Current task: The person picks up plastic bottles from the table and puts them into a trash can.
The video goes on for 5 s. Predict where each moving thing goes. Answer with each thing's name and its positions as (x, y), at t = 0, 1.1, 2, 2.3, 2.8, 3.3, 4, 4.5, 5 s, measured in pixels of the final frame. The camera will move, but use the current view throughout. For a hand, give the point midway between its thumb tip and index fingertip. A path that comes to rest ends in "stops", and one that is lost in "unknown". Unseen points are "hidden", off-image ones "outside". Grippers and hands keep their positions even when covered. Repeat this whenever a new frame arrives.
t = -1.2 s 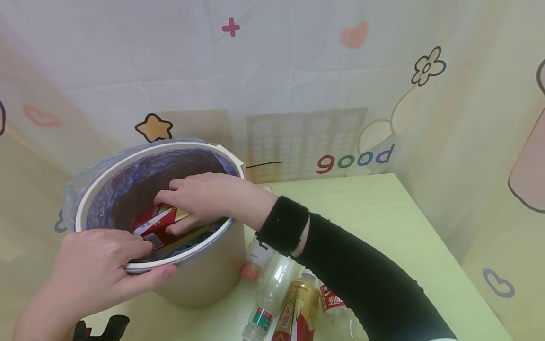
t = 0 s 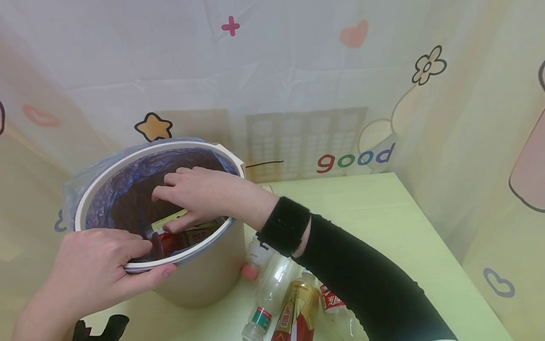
cream bottle with white cap: hidden (254, 199) (254, 199) (254, 199) (252, 199) (254, 200) (287, 194) (291, 194) (292, 194)
right hand: (174, 212) (201, 157) (279, 163) (267, 179) (248, 193) (255, 194) (299, 190) stops

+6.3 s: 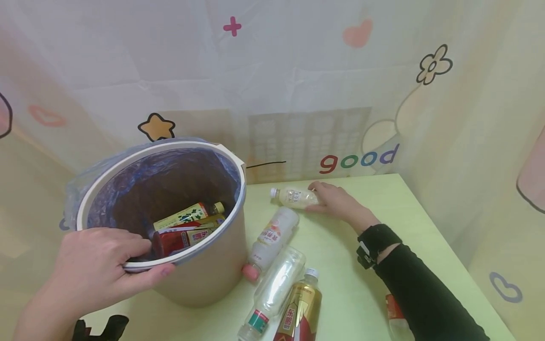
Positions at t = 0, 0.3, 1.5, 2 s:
cream bottle with white cap: (302, 199) (303, 194) (254, 130) (214, 123)
right hand: (309, 198) (310, 194) (265, 136) (232, 130)

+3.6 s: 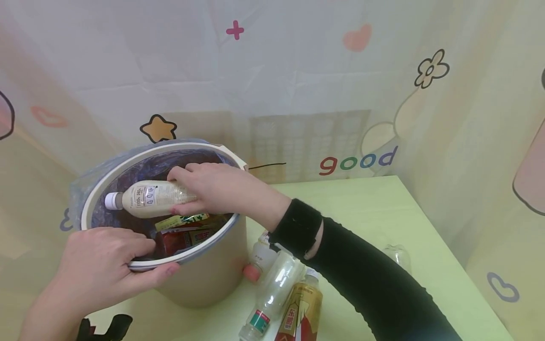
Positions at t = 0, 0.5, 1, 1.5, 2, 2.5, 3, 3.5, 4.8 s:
beige trash can with blue liner: (171, 223) (171, 222) (171, 223) (171, 223) (174, 221) (182, 212) (190, 206) stops
cream bottle with white cap: (160, 199) (159, 205) (198, 193) stops
clear cola bottle with red label: (398, 260) (398, 260) (398, 260) (398, 260) (398, 260) (398, 260) (398, 260) (398, 260) (395, 284)
left hand: (165, 264) (164, 264) (165, 264) (165, 263) (167, 259) (174, 246) (185, 236) stops
right hand: (184, 195) (183, 201) (180, 201) (181, 200) (195, 184) (303, 183) (367, 221) (385, 256) (376, 243)

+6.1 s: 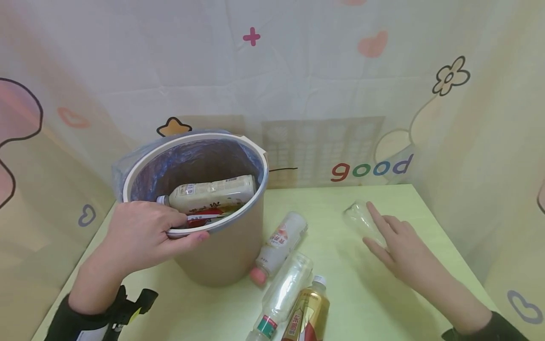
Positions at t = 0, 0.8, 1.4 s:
clear cola bottle with red label: (383, 242) (370, 181) (327, 140)
right hand: (365, 219) (353, 169) (315, 131)

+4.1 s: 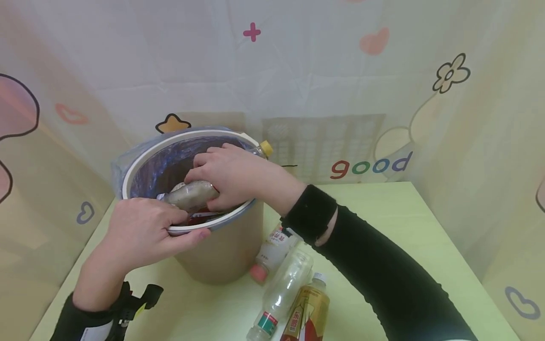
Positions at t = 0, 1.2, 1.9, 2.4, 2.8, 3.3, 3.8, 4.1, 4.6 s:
red and gold tea bottle: (307, 315) (307, 315) (307, 315) (307, 318) (312, 317) (325, 309) (339, 293) (348, 278) (354, 264)
right hand: (207, 192) (283, 249) (299, 326) (295, 330) (297, 331) (310, 320) (324, 295) (333, 279) (338, 263)

